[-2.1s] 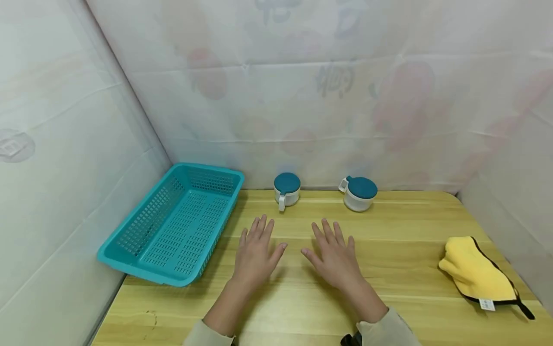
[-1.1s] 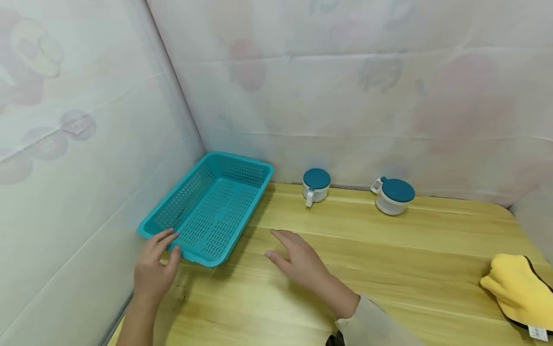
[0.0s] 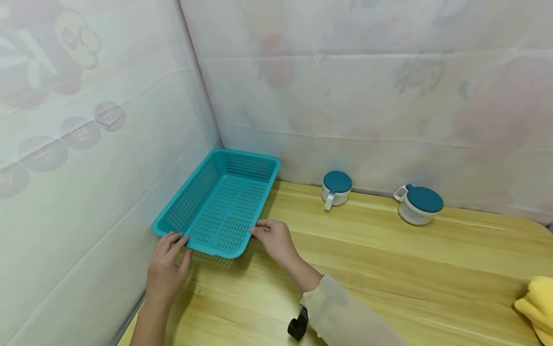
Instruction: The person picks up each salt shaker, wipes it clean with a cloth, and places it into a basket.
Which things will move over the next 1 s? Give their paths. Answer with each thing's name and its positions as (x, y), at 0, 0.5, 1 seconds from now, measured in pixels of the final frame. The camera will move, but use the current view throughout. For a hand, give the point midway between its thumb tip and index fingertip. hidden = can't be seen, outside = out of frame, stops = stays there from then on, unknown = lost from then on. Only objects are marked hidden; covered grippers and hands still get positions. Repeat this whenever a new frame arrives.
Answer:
left hand: (194, 246) (194, 244) (264, 226)
right hand: (260, 226) (276, 218) (332, 208)

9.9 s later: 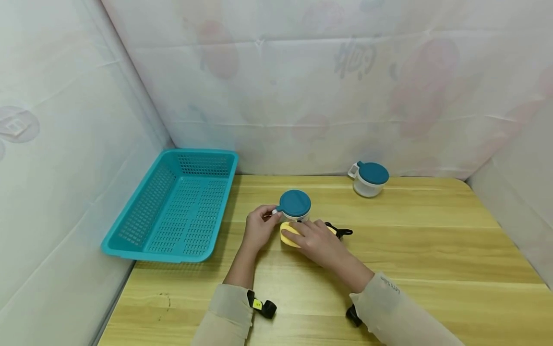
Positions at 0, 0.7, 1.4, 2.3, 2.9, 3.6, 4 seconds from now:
right hand: (296, 241) (297, 234) (307, 233) (307, 233) (299, 228) (299, 231) unknown

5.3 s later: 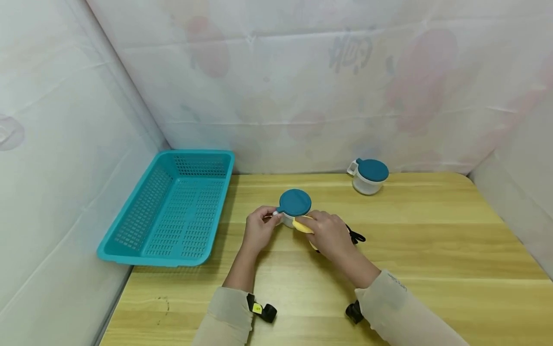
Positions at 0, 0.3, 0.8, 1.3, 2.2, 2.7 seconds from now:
yellow cloth with black trim: (306, 227) (307, 227) (311, 226) (321, 218) (312, 231) (313, 232)
right hand: (308, 228) (310, 229) (318, 226) (326, 216) (319, 228) (318, 232)

